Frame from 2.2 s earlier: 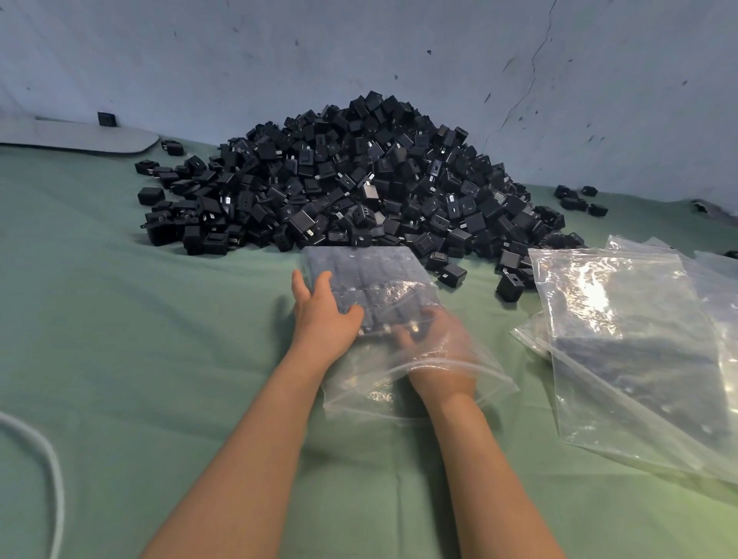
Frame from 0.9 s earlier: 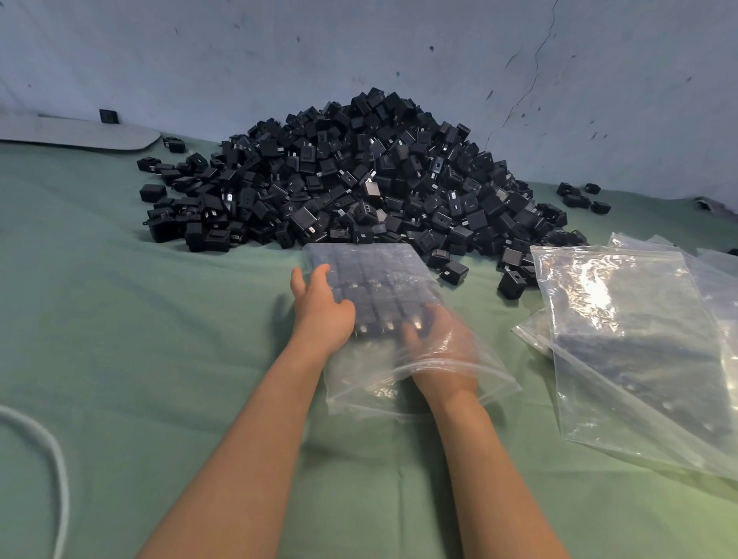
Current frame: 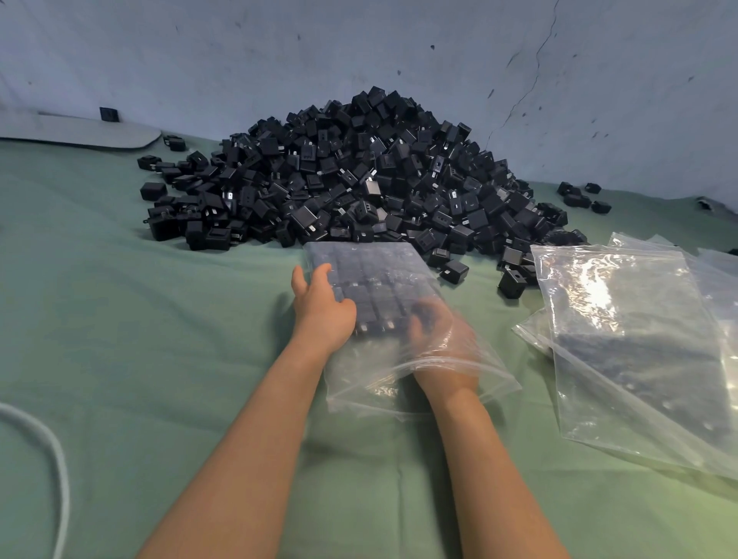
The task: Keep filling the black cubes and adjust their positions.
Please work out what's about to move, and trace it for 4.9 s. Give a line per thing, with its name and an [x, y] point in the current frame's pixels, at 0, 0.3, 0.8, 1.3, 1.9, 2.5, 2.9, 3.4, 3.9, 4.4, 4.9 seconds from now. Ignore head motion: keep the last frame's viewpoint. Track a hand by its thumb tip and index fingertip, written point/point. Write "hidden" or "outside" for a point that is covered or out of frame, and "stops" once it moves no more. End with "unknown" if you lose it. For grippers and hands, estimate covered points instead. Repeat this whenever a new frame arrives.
left hand: [337, 299]/[326, 260] [337, 299]/[326, 261] [329, 295]/[323, 263] [347, 301]/[325, 262] [352, 296]/[324, 263] [308, 265]/[330, 272] [289, 251]/[316, 265] [283, 249]/[312, 263] [282, 246]/[315, 260] [282, 244]/[317, 258] [289, 243]/[318, 258]
right hand: [411, 315]/[410, 303] [412, 317]/[406, 300] [404, 313]/[401, 300] [395, 317]/[402, 304] [396, 316]/[402, 303] [366, 330]/[357, 302] [369, 325]/[361, 302] [354, 335]/[355, 309] [346, 320]/[341, 306] [349, 319]/[342, 302] [344, 324]/[340, 309]

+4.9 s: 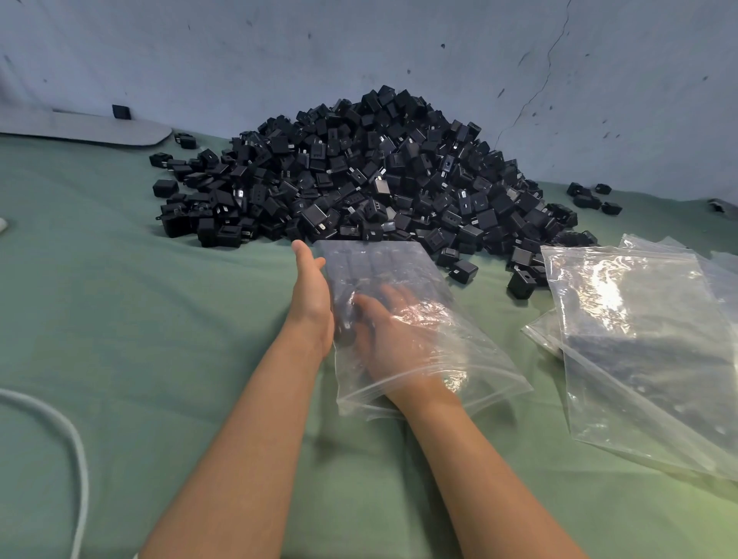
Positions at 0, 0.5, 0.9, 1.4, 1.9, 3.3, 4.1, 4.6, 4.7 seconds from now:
left hand: [300, 241]/[328, 257] [302, 246]/[322, 260] [301, 241]/[325, 259] [304, 239]/[328, 257] [307, 244]/[328, 260] [310, 240]/[330, 259] [311, 238]/[331, 258] [362, 265]/[343, 252] [381, 272]/[371, 248]
right hand: [353, 322]/[349, 307] [351, 329]/[383, 280] [359, 319]/[375, 276] [358, 319]/[371, 275] [360, 322]/[376, 281] [365, 322]/[399, 283] [366, 322]/[393, 282] [367, 336]/[407, 284] [383, 360]/[402, 305]

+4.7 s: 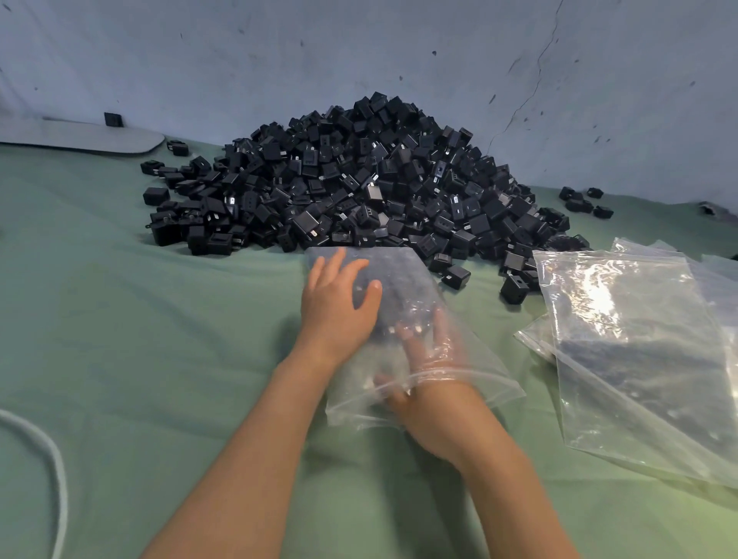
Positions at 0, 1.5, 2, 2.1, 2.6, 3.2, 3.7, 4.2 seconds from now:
clear zip bag with rows of black cubes: [391, 338] [371, 365] [369, 367] [368, 367] [366, 367] [374, 362] stops
left hand: [372, 279]/[362, 255] [325, 286]/[310, 268] [324, 273]/[308, 260] [320, 267]/[308, 254] [321, 262]/[316, 249] [337, 308]/[316, 274] [327, 305]/[328, 284] [328, 302]/[318, 276]
right hand: [374, 369]/[394, 312] [420, 301]/[421, 284] [418, 287]/[421, 274] [419, 280]/[420, 266] [412, 276]/[411, 262] [424, 323]/[420, 294] [427, 326]/[433, 301] [429, 322]/[427, 304]

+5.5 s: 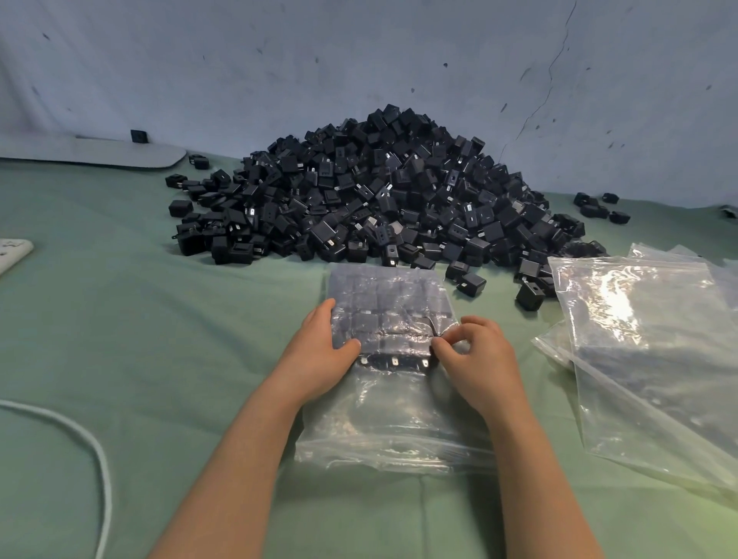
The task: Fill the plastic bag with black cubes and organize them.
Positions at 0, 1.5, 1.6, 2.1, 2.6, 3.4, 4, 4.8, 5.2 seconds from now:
left hand: [356, 335]/[332, 290] [345, 346]/[336, 288] [344, 347]/[337, 288] [346, 347]/[336, 288] [347, 351]/[326, 291] [331, 294]/[321, 276] [328, 275]/[321, 264] [319, 272]/[329, 271] [318, 276]/[328, 271]
right hand: [435, 337]/[435, 345] [431, 350]/[427, 335] [430, 350]/[425, 335] [437, 343]/[425, 332] [439, 340]/[425, 323] [429, 300]/[420, 289] [419, 277]/[416, 264] stops

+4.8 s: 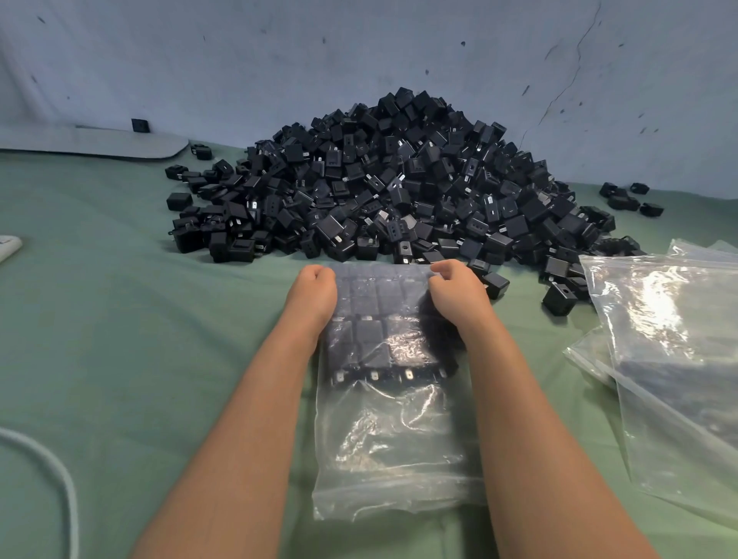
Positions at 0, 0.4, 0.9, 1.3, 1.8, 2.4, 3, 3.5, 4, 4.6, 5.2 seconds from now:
left hand: [325, 272]/[336, 271] [324, 277]/[335, 271] [327, 299]/[340, 298] [323, 288]/[336, 296] [316, 293]/[334, 314] [319, 303]/[336, 323] [323, 296]/[340, 316] [323, 295]/[341, 302] [332, 323]/[349, 339] [338, 324]/[349, 343] [447, 315]/[427, 292]
right hand: [435, 278]/[430, 264] [433, 279]/[430, 261] [451, 315]/[441, 299] [452, 316]/[444, 296] [462, 313]/[461, 299] [466, 321]/[461, 313] [461, 324]/[454, 306] [459, 324]/[458, 311] [457, 349]/[449, 343] [458, 360]/[441, 354] [478, 301]/[480, 280]

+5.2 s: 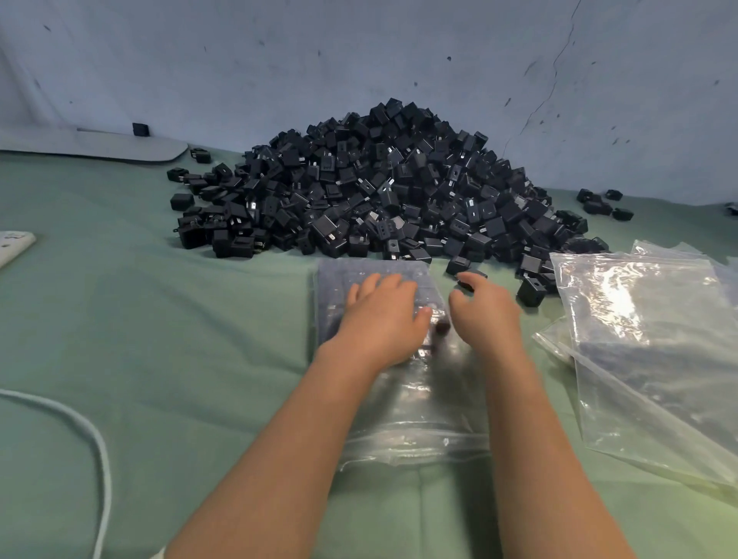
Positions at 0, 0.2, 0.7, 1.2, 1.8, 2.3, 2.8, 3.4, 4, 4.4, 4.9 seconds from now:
black cube charger: [473, 279] [473, 279] [476, 291] [486, 294] [451, 428] [459, 359] hidden hidden hidden hidden hidden
left hand: [428, 301]/[411, 283] [431, 316]/[417, 294] [425, 326]/[415, 298] [469, 382]/[447, 353] [430, 363]/[431, 367] [455, 395]/[436, 390] [467, 331]/[446, 342] [463, 335]/[441, 355] [471, 339]/[445, 353] [476, 340]/[458, 358] [459, 349]/[455, 396]
right hand: [457, 291]/[460, 273] [442, 281]/[453, 270] [469, 302]/[460, 300] [473, 292]/[468, 274] [433, 428]/[412, 406] [409, 386]/[422, 339] [421, 377]/[419, 344] [427, 376]/[416, 346] [427, 372]/[419, 342] [427, 372]/[417, 343] [464, 361]/[445, 381]

